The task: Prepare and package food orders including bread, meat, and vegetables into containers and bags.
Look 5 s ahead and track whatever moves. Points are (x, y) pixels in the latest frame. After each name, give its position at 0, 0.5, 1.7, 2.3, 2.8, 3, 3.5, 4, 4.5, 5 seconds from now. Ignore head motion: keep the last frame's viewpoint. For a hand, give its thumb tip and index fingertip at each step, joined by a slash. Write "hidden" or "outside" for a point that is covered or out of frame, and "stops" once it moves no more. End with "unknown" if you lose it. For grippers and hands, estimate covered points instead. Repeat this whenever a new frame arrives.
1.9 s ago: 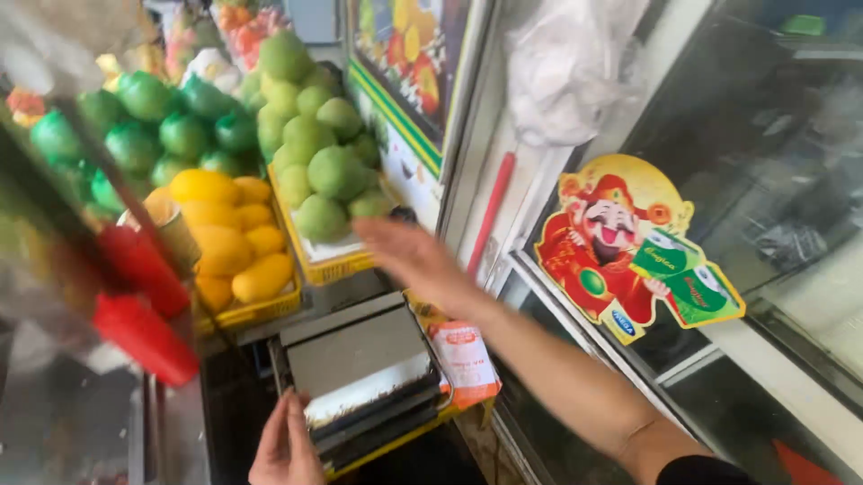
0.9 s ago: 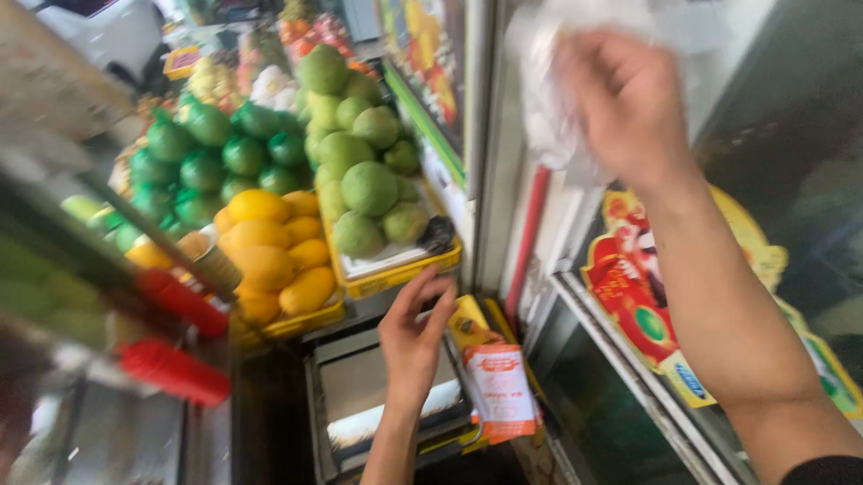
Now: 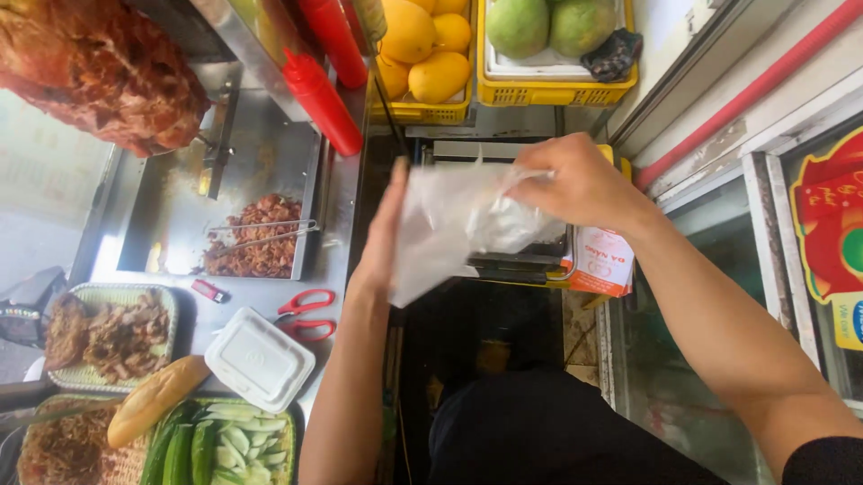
clear plastic bag: (458, 222) (486, 152) (333, 378) outside outside outside outside outside outside outside
white foam takeout box: (259, 358) (259, 358) (259, 358) (259, 358) (259, 358) (218, 343) (212, 348) (228, 385) (232, 385) (269, 481)
left hand: (418, 160)/(469, 180) (470, 197)/(474, 191) (294, 375)/(304, 371) outside outside outside outside (194, 456)/(194, 464) outside outside
right hand: (505, 206)/(508, 189) (560, 98)/(537, 106) (309, 370)/(308, 360) outside (217, 383)/(216, 371) (206, 338)/(248, 316) (201, 351)/(225, 322) (214, 378)/(192, 374) (235, 385)/(229, 388) (265, 474)/outside

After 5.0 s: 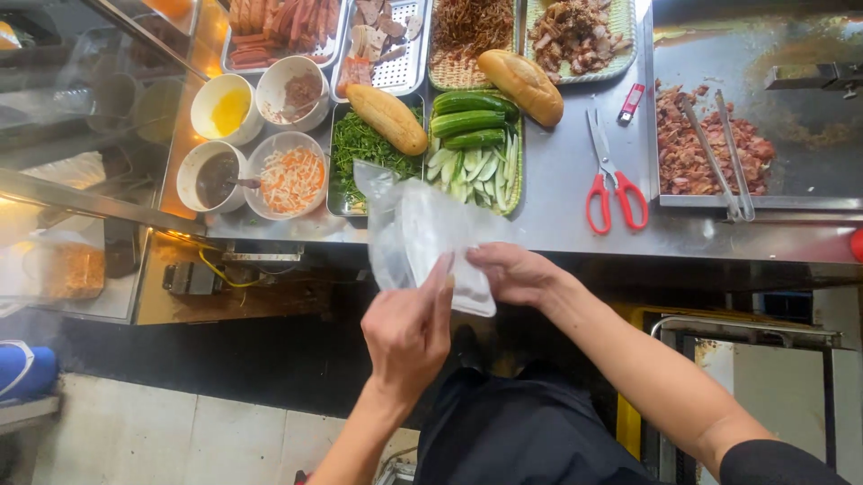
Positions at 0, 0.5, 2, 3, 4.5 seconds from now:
clear plastic bag: (418, 236) (489, 216) (532, 190) (572, 199) (575, 172)
white foam takeout box: (445, 249) (487, 193) (540, 183) (551, 171) (556, 164)
left hand: (443, 280)/(442, 250) (425, 295)/(435, 256) (658, 179)/(649, 179) (554, 192)/(566, 175) (539, 194)/(542, 201)
right hand: (467, 259)/(448, 259) (510, 221)/(494, 214) (630, 196)/(609, 166) (560, 173)/(558, 159) (549, 175)/(559, 164)

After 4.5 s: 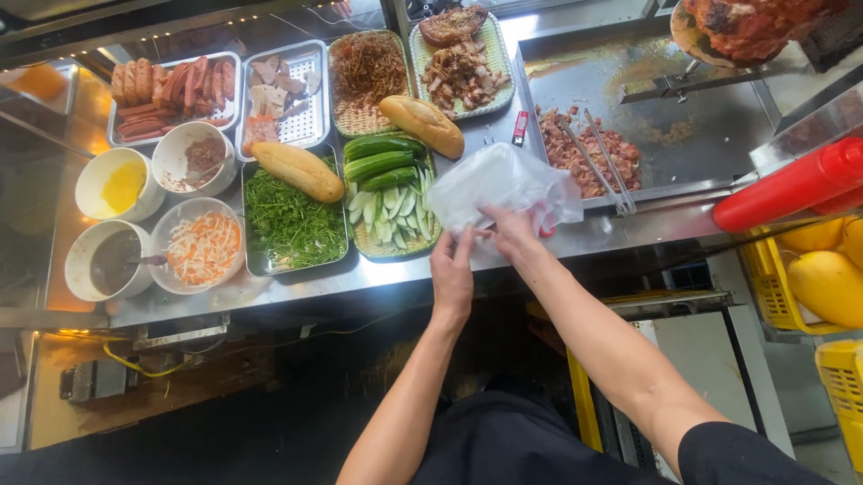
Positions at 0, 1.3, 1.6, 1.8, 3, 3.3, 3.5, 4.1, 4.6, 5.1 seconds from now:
clear plastic bag: (504, 191) (524, 175) (524, 175) (524, 175) (524, 175) (524, 175) (541, 191) (513, 189) (511, 198) (537, 199)
white foam takeout box: hidden outside outside outside (279, 305) (582, 199) (659, 189) (544, 193) (533, 189) (525, 181)
left hand: (474, 231)/(478, 236) outside/(13, 391) outside outside (292, 306)/(323, 278) (503, 184)/(461, 150) (553, 187)/(563, 157) (565, 111)/(575, 110) (467, 192)/(457, 206) (474, 168)/(478, 198)

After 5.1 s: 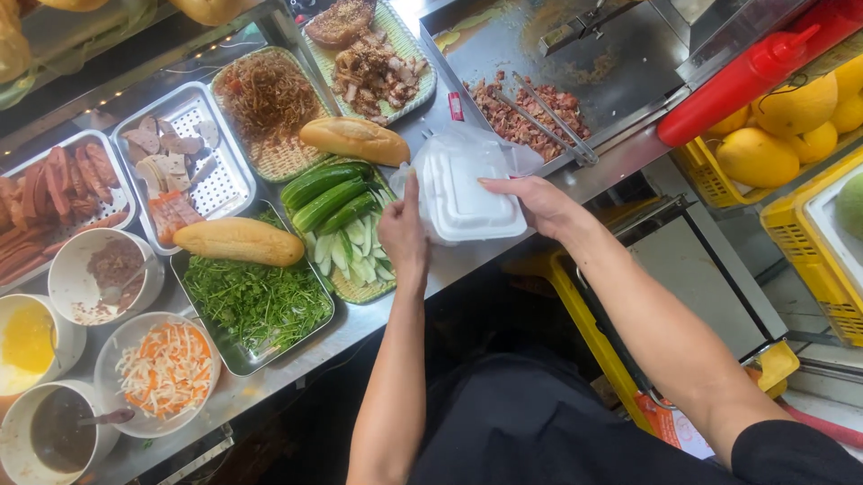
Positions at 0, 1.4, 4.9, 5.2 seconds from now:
clear plastic bag: (465, 168) (434, 174) (527, 163) (527, 163)
white foam takeout box: (472, 191) (453, 183) stops
left hand: (409, 182)/(421, 207) (417, 211)/(373, 181) unknown
right hand: (488, 180)/(473, 180) (486, 170)/(526, 139) outside outside

